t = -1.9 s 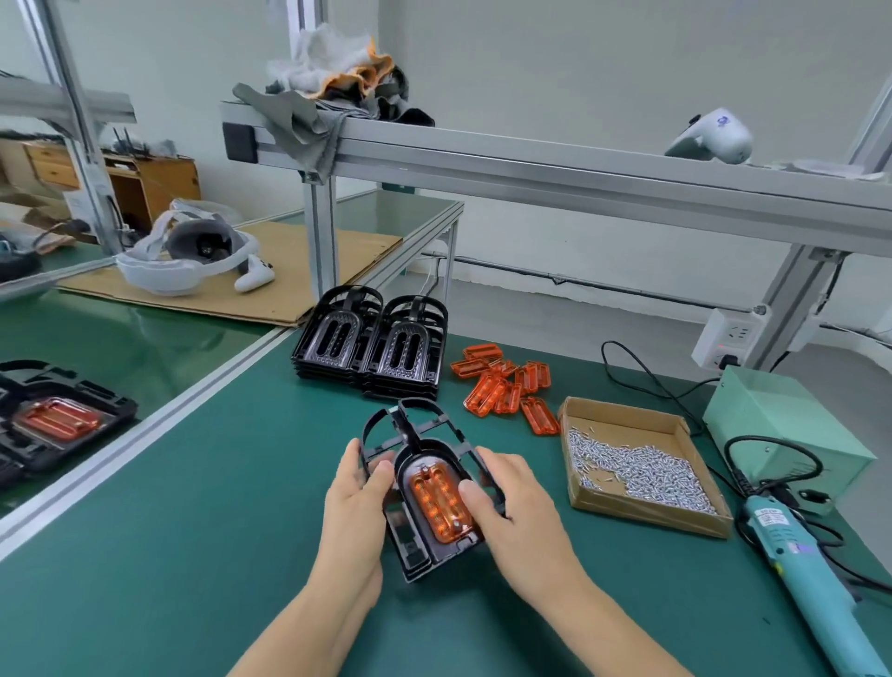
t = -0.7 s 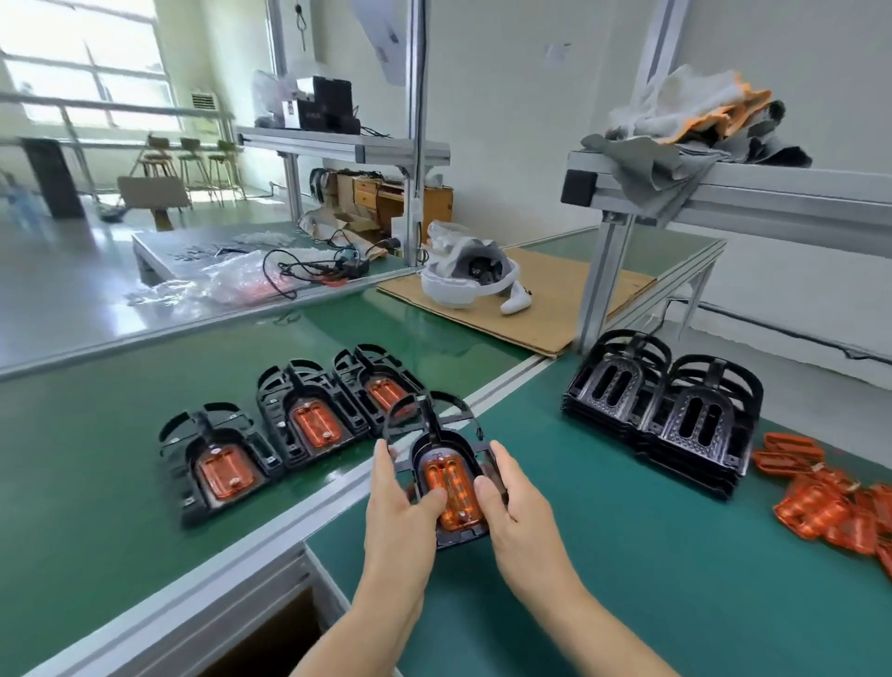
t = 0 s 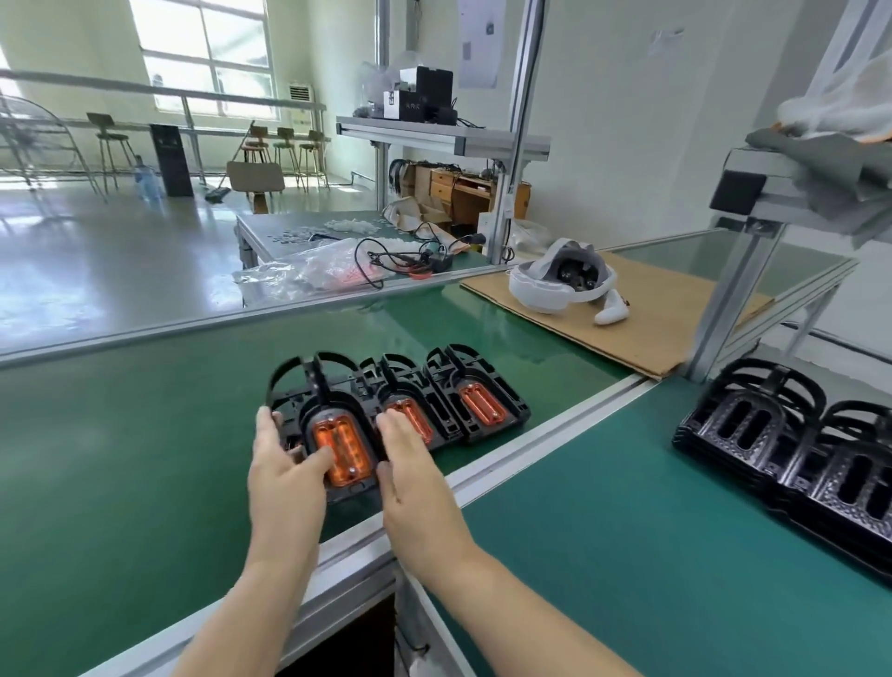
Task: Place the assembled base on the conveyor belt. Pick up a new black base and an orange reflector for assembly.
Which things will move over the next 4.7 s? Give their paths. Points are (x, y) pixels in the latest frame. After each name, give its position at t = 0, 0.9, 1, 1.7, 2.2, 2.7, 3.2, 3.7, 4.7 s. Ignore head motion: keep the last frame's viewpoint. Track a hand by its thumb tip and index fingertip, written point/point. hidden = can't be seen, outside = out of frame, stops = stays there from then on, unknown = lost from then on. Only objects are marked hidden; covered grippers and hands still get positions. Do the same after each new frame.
assembled black base with orange reflector: (333, 434) (313, 439) (314, 440) (322, 436) (322, 436) hidden hidden hidden hidden
black plastic base: (860, 472) (860, 472) (860, 472) (860, 472) (860, 472) (860, 472) (860, 472) (880, 466) outside
left hand: (327, 451)/(270, 397) (298, 446)/(248, 416) (296, 444)/(248, 417) (317, 429)/(276, 395) (582, 482)/(553, 411) (877, 567)/(884, 494) (860, 577)/outside outside outside
right hand: (385, 457)/(380, 402) (355, 499)/(340, 438) (356, 499)/(341, 440) (439, 510)/(451, 455) (780, 605)/(801, 551) outside outside outside outside

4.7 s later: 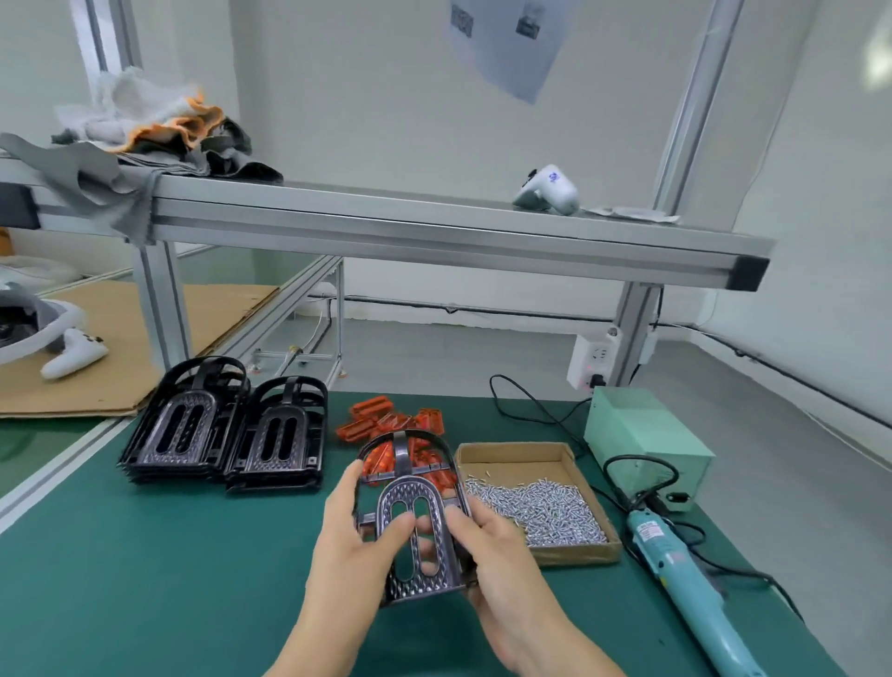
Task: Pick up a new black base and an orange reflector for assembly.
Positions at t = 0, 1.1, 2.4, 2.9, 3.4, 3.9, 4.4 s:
black plastic base: (414, 522) (442, 601) (421, 641) (422, 640) (452, 657) stops
orange reflector: (374, 455) (374, 455) (386, 455) (382, 449) (443, 520) (469, 552) (468, 544)
left hand: (410, 514)/(364, 452) (396, 593)/(410, 572) (392, 472)/(378, 455) (375, 469)/(361, 461) (430, 553)/(414, 460) (454, 595)/(427, 490) (470, 560)/(483, 539)
right hand: (441, 510)/(421, 502) (500, 670)/(425, 628) (430, 615)/(421, 605) (428, 587)/(417, 583) (494, 503)/(489, 476) (507, 543)/(499, 531) (471, 573)/(478, 562)

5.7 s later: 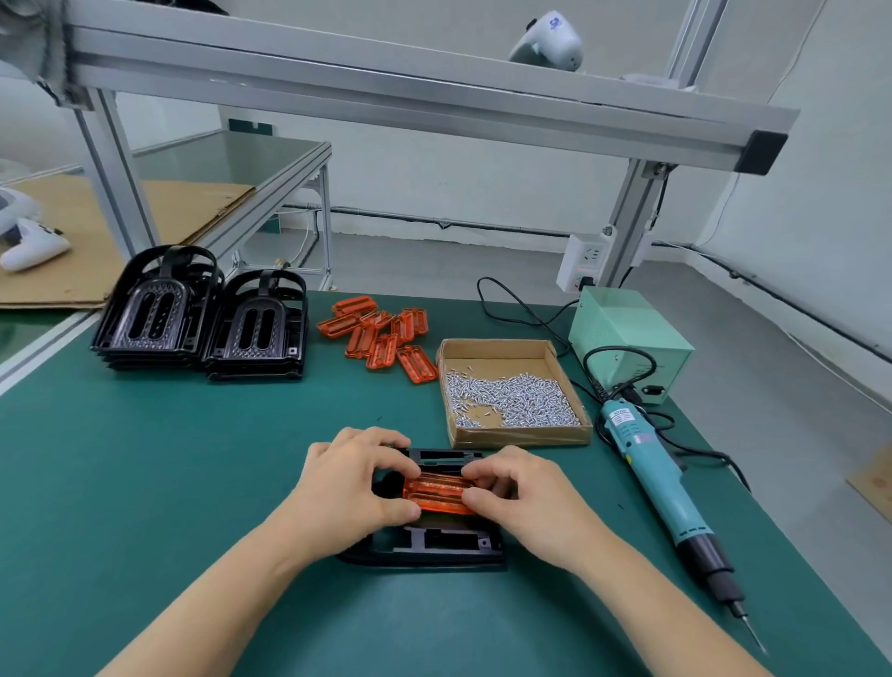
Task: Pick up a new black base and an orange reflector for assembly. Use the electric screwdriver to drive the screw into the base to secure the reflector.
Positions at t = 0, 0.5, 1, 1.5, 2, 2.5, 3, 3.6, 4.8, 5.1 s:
teal electric screwdriver: (665, 491) (665, 491) (665, 491) (665, 491) (665, 491) (665, 491) (665, 481) (659, 415) (709, 352) (693, 341)
left hand: (429, 504)/(431, 475) (429, 502)/(431, 461) (428, 492)/(433, 460) (412, 497)/(429, 461) (425, 503)/(434, 469) (433, 493)/(442, 462) (431, 487)/(437, 464) (478, 390)/(489, 386) (479, 425)/(485, 416) (475, 445)/(480, 433)
right hand: (458, 487)/(455, 466) (455, 477)/(461, 475) (453, 502)/(453, 470) (467, 484)/(475, 486) (462, 480)/(478, 486) (478, 461)/(487, 457) (632, 479)/(665, 442) (616, 430)/(625, 405) (650, 330)/(675, 331) (640, 317)/(665, 319)

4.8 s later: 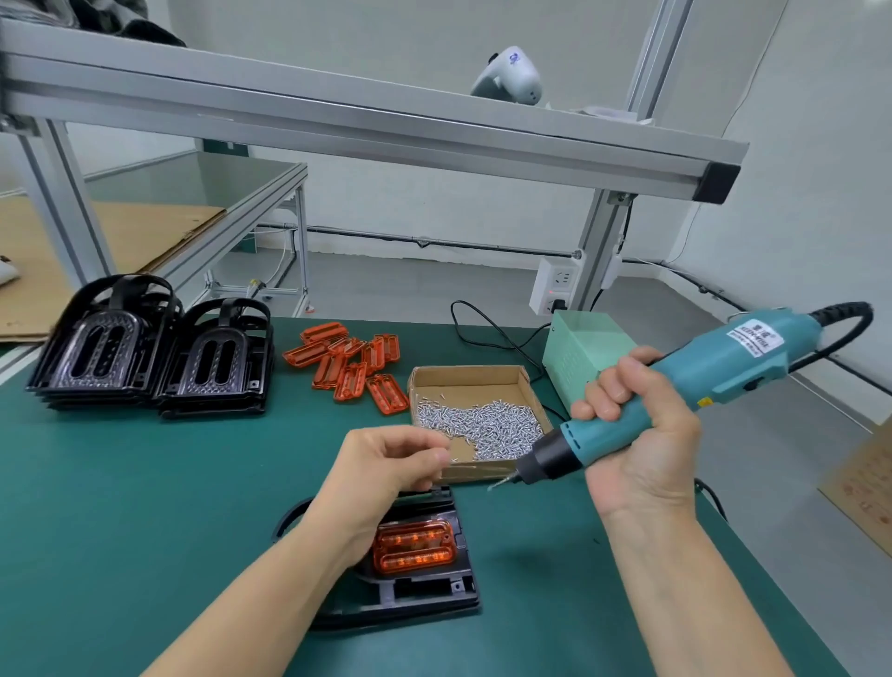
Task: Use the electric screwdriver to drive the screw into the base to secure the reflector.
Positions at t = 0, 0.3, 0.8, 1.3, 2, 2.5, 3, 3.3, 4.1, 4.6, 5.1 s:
teal electric screwdriver: (669, 395) (651, 387) (635, 387) (629, 394) (543, 402) (493, 398) (479, 402) (465, 407) (558, 304) (673, 382) (662, 381)
small silver screw: (450, 456) (440, 475) (440, 478) (441, 482) (440, 541) (432, 544) (430, 546) (429, 549) hidden hidden hidden
left hand: (447, 463)/(452, 454) (439, 490)/(446, 475) (434, 491)/(446, 483) (439, 494)/(445, 482) (444, 609)/(459, 540) (441, 608)/(457, 538) (440, 609)/(455, 540) (439, 609)/(456, 543) (443, 604)/(454, 542) (446, 417)/(454, 419) (435, 432)/(438, 437)
right hand: (614, 365)/(639, 366) (602, 353)/(628, 355) (589, 353)/(614, 353) (578, 368)/(600, 363) (488, 406)/(507, 390) (439, 416)/(458, 400) (434, 409)/(456, 390) (423, 434)/(435, 429) (492, 324)/(510, 303) (593, 355)/(619, 353) (577, 359)/(606, 355)

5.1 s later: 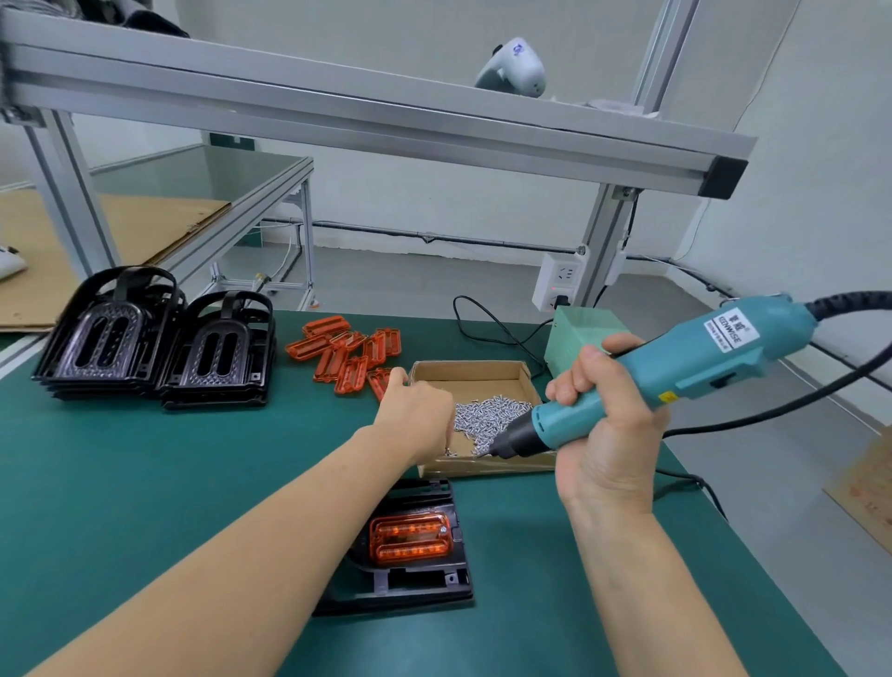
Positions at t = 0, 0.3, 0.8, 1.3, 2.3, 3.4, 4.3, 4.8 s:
teal electric screwdriver: (658, 375) (657, 375) (655, 377) (653, 381) (648, 383) (614, 372) (599, 380) (510, 385)
small silver screw: hidden hidden hidden hidden hidden (401, 461) (401, 474) (362, 530)
left hand: (434, 427)/(437, 432) (434, 423)/(434, 438) (455, 414)/(466, 415) (460, 424)/(463, 426) (471, 426)/(475, 437) (395, 474)/(404, 459) (395, 484)/(402, 470) (374, 603)/(371, 471)
right hand: (575, 354)/(605, 350) (577, 356)/(603, 351) (572, 360)/(604, 355) (576, 364)/(603, 358) (568, 368)/(597, 364) (550, 341)/(581, 339) (530, 360)/(555, 351) (440, 394)/(458, 374)

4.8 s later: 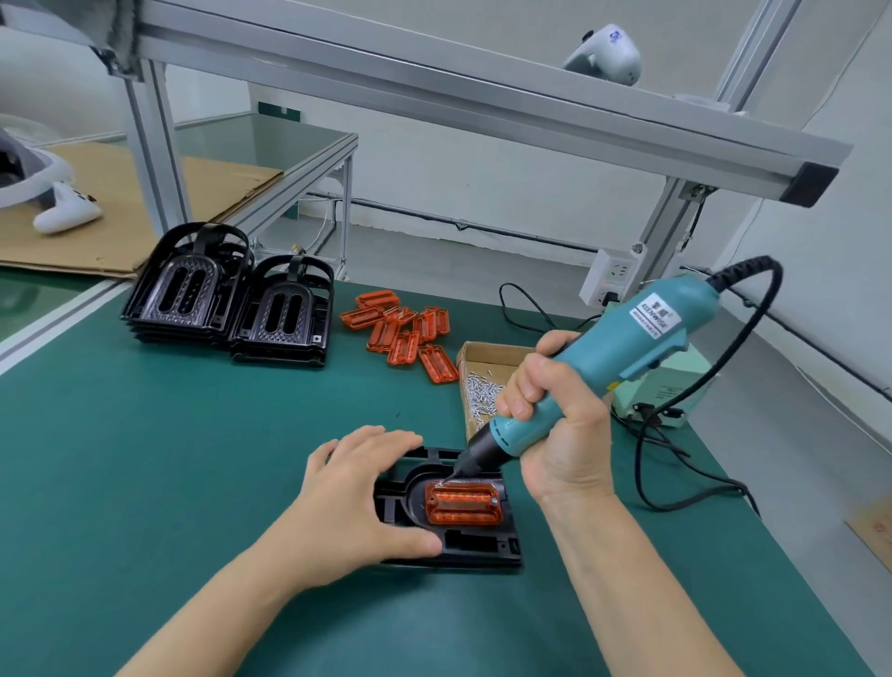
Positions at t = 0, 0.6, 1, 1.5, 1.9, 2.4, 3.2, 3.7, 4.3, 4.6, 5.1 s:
teal electric screwdriver: (592, 366) (521, 352) (486, 357) (543, 350) (563, 361) (592, 370) (611, 374) (638, 379) (663, 355) (673, 349) (681, 349)
small silver screw: (438, 486) (427, 498) (422, 501) hidden hidden hidden hidden hidden (422, 416) (429, 423) (439, 420)
left hand: (442, 555)/(434, 437) (446, 551)/(436, 432) (444, 544)/(430, 425) (441, 490)/(434, 482) (443, 481)/(443, 474) (456, 487)/(454, 484) (420, 458)/(429, 456) (432, 439)/(427, 451) (422, 412)/(427, 407) (431, 421)/(435, 421) (440, 423)/(447, 419)
right hand: (519, 368)/(542, 350) (448, 369)/(463, 358) (412, 391)/(424, 373) (472, 372)/(485, 356) (487, 380)/(503, 362) (516, 381)/(532, 365) (534, 382)/(551, 365) (558, 384)/(572, 366) (586, 333)/(616, 323) (595, 321)/(624, 315) (600, 322)/(631, 313)

